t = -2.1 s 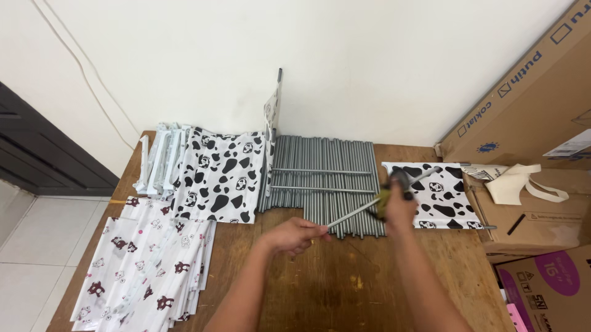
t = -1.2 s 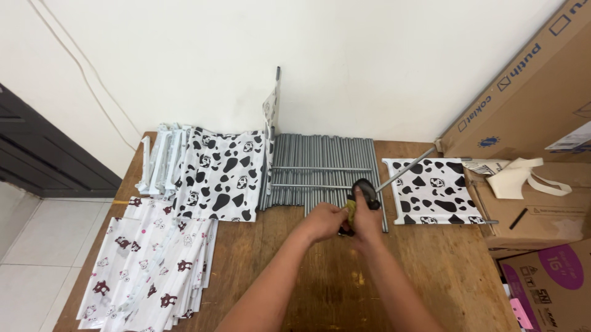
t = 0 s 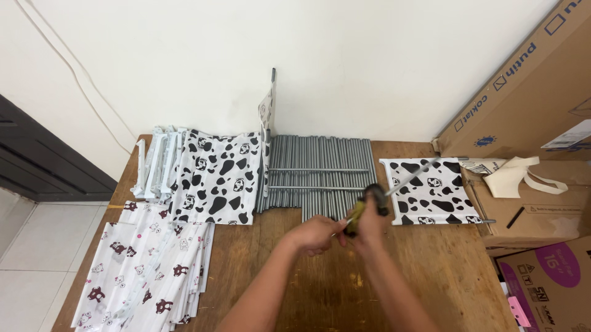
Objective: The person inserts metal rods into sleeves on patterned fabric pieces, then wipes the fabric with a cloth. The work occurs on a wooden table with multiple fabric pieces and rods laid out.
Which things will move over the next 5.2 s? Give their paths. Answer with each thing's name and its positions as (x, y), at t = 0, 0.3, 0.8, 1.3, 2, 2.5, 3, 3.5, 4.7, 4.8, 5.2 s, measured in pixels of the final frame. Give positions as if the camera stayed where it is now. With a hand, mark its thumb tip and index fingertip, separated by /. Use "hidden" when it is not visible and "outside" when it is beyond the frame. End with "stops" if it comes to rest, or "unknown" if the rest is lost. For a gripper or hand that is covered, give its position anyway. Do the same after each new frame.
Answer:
gray metal rod: (386, 195) (377, 195) (369, 210) (376, 201) (376, 206) (355, 196) (375, 191) (395, 184) (377, 168) (377, 171) (380, 176)
yellow-green and black cloth: (362, 209) (355, 213) (416, 198) (408, 200) (354, 228) (363, 241) (355, 240) stops
cow-print fabric panel with attached rods: (267, 113) (267, 113) (267, 113) (267, 113) (267, 113) (267, 113) (267, 113) (267, 113) (260, 123) stops
left hand: (345, 222)/(341, 246) (344, 220)/(337, 244) (315, 219)/(311, 237) (327, 205)/(321, 206) (343, 223)/(334, 232) (327, 215)/(323, 220) (331, 213)/(332, 219) (312, 180)/(302, 176) (281, 176)/(265, 164) (280, 173)/(263, 161) (283, 174)/(275, 172)
right hand: (370, 194)/(358, 205) (361, 197)/(353, 208) (426, 182)/(415, 189) (421, 187)/(407, 193) (355, 210)/(351, 224) (351, 237)/(374, 227) (349, 204)/(343, 207) (354, 183)/(353, 187) (335, 169)/(334, 173) (334, 171)/(333, 174) (334, 177)/(333, 180)

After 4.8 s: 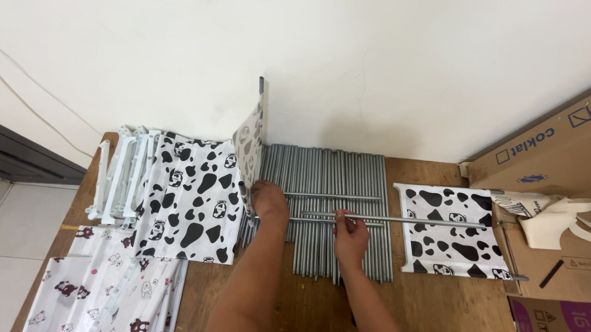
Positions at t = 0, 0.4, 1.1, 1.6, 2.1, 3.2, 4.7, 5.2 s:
gray metal rod: (394, 219) (396, 226) (414, 236) (487, 265) (372, 181) (347, 185) (341, 192) (348, 196)
cow-print fabric panel with attached rods: (249, 147) (247, 149) (246, 148) (220, 166) (222, 179) (216, 176) (220, 170) (214, 163)
left hand: (274, 196)/(254, 180) (276, 198)/(267, 194) (266, 198)/(258, 183) (261, 202)/(254, 181) (273, 214)/(263, 196) (271, 215)/(259, 192) (269, 205)/(255, 182) (266, 204)/(254, 180)
right hand: (339, 212)/(337, 214) (339, 218)/(337, 220) (357, 223)/(356, 224) (413, 232)/(409, 229) (309, 188)/(314, 187) (294, 183)/(298, 183) (283, 184)/(282, 181) (285, 182)/(285, 180)

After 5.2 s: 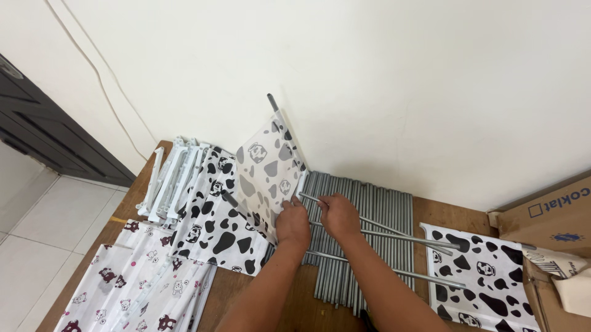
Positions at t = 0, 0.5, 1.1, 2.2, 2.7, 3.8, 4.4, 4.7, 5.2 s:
gray metal rod: (379, 224) (379, 222) (380, 219) (383, 215) (377, 219) (338, 208) (341, 223) (341, 218) (341, 207)
cow-print fabric panel with attached rods: (269, 174) (262, 168) (269, 156) (275, 165) (291, 168) (286, 178) (291, 183) (291, 180) (294, 170)
left hand: (298, 220)/(290, 197) (295, 216)/(288, 192) (296, 212)/(291, 199) (300, 209)/(300, 192) (303, 222)/(297, 200) (286, 224)/(285, 218) (288, 228)/(290, 227) (295, 223)/(284, 209) (291, 221)/(290, 216)
right hand: (320, 202)/(320, 201) (321, 199)/(320, 198) (319, 198)/(319, 196) (320, 200)/(318, 198) (317, 206)/(316, 203) (335, 244)/(340, 239) (355, 297)/(365, 288) (355, 291)/(367, 282) (355, 276)/(369, 265)

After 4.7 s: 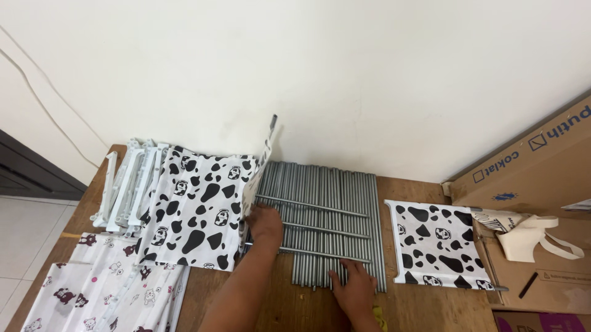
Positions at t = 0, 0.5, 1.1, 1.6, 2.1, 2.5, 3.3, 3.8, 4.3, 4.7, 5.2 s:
gray metal rod: hidden hidden hidden hidden hidden hidden (313, 249) (310, 284) (370, 258) (374, 267) (368, 269)
yellow-green and black cloth: (379, 316) (379, 316) (379, 316) (379, 316) (379, 316) (379, 316) (368, 324) (374, 299) (375, 248) (413, 243) (416, 248)
left hand: (268, 216)/(256, 204) (265, 214)/(263, 210) (295, 229)/(294, 216) (307, 279)/(306, 272) (318, 293)/(317, 285) (324, 293)/(319, 287) (301, 276)/(287, 283) (274, 301)/(258, 331) (338, 284)/(335, 321) (330, 286)/(317, 310) (325, 288)/(310, 288)
right hand: (332, 272)/(343, 262) (331, 258)/(343, 246) (330, 262)/(341, 250) (333, 283)/(341, 284) (331, 291)/(341, 292) (332, 294)/(341, 296) outside/(363, 312) (383, 285)/(385, 296) (411, 250)/(377, 236) (450, 241)/(420, 236) (453, 246)/(423, 247)

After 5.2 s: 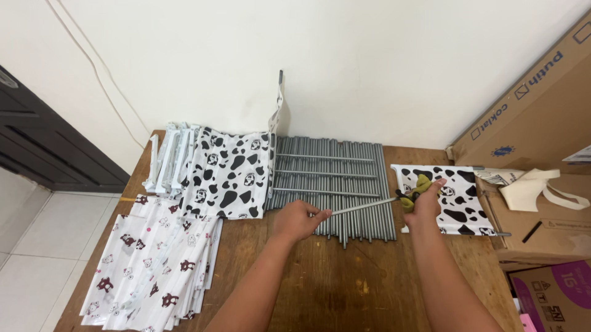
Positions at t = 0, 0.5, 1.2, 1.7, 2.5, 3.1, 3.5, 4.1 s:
gray metal rod: (369, 205) (369, 215) (369, 216) (380, 217) (378, 208) (378, 207) (394, 196) (372, 207)
yellow-green and black cloth: (415, 192) (413, 205) (416, 204) (425, 196) (408, 197) (414, 200) (361, 206) (417, 189)
left hand: (331, 214)/(320, 220) (328, 223)/(320, 232) (321, 225)/(316, 239) (338, 234)/(337, 255) (336, 217)/(328, 235) (344, 214)/(333, 213) (353, 211)/(349, 213) (330, 218)/(328, 228)
right hand: (445, 181)/(420, 189) (444, 191)/(420, 195) (450, 193)/(425, 196) (455, 198)/(425, 184) (434, 179)/(411, 187) (439, 185)/(417, 191) (380, 183)/(363, 194) (463, 180)/(429, 178)

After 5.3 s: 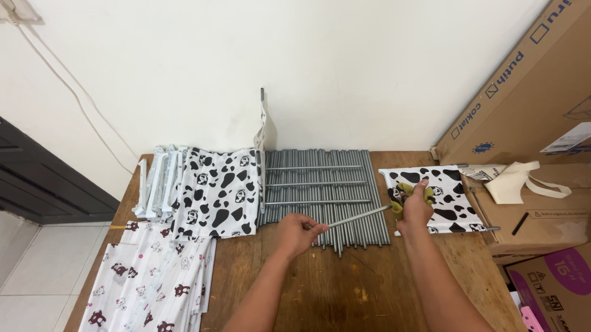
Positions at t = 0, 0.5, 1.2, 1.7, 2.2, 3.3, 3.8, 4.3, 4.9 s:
gray metal rod: (364, 215) (389, 201) (375, 217) (382, 206) (382, 219) (378, 209) (380, 215) (391, 211) (367, 216)
yellow-green and black cloth: (406, 196) (361, 214) (412, 197) (370, 212) (424, 197) (414, 202) (406, 209) (351, 230) (409, 208)
left hand: (326, 228)/(319, 234) (349, 224)/(341, 228) (333, 229)/(328, 248) (351, 221)/(348, 241) (342, 237)/(337, 257) (330, 218)/(325, 216) (334, 213)/(321, 227) (342, 231)/(341, 250) (325, 226)/(315, 233)
right hand: (426, 179)/(408, 189) (379, 193)/(360, 203) (437, 183)/(413, 190) (401, 194)/(369, 200) (441, 192)/(424, 190) (439, 185)/(416, 192) (430, 195)/(409, 202) (366, 206)/(351, 221) (434, 191)/(412, 199)

